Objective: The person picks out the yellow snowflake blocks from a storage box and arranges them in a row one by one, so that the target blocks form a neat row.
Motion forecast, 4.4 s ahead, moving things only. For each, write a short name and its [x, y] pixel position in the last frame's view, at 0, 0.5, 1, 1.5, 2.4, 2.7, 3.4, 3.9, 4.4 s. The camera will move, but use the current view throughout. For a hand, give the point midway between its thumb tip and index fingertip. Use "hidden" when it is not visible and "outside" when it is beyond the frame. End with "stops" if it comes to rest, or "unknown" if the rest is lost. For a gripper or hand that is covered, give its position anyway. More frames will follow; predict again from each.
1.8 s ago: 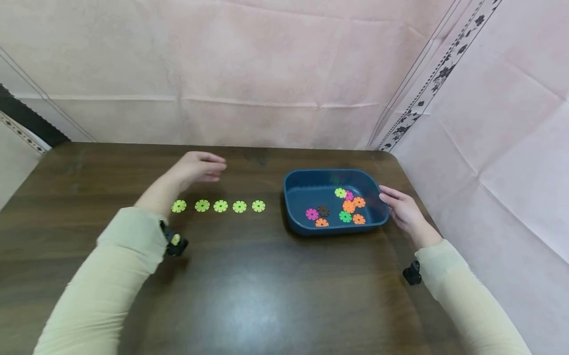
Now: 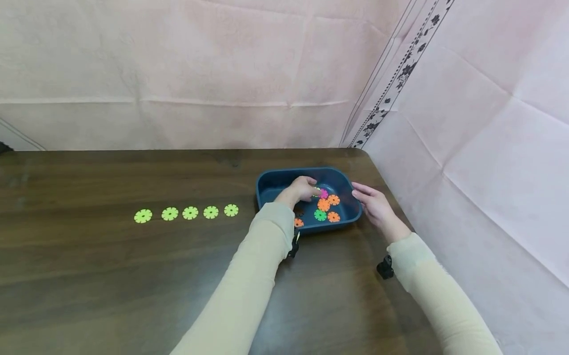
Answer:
yellow snowflake block: [317, 191] [321, 204] [316, 204] [310, 191] [246, 165] [216, 167] [135, 186] [116, 207] [124, 218]
left hand: [318, 188] [318, 203] [313, 202] [310, 188] [242, 161] [210, 163] [132, 183] [111, 204] [119, 213]

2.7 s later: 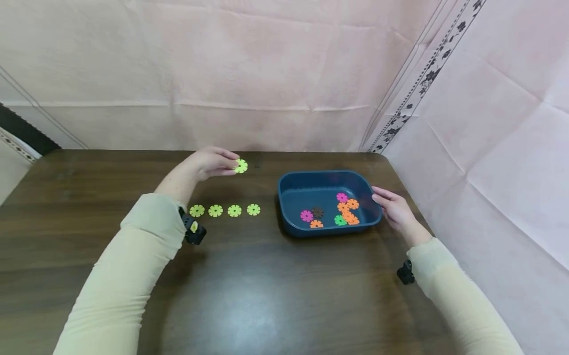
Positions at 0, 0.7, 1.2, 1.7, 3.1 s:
yellow snowflake block: [241, 166] [168, 181] [150, 200] [155, 211] [152, 209]
left hand: [236, 162] [166, 178] [146, 196] [152, 206] [147, 206]

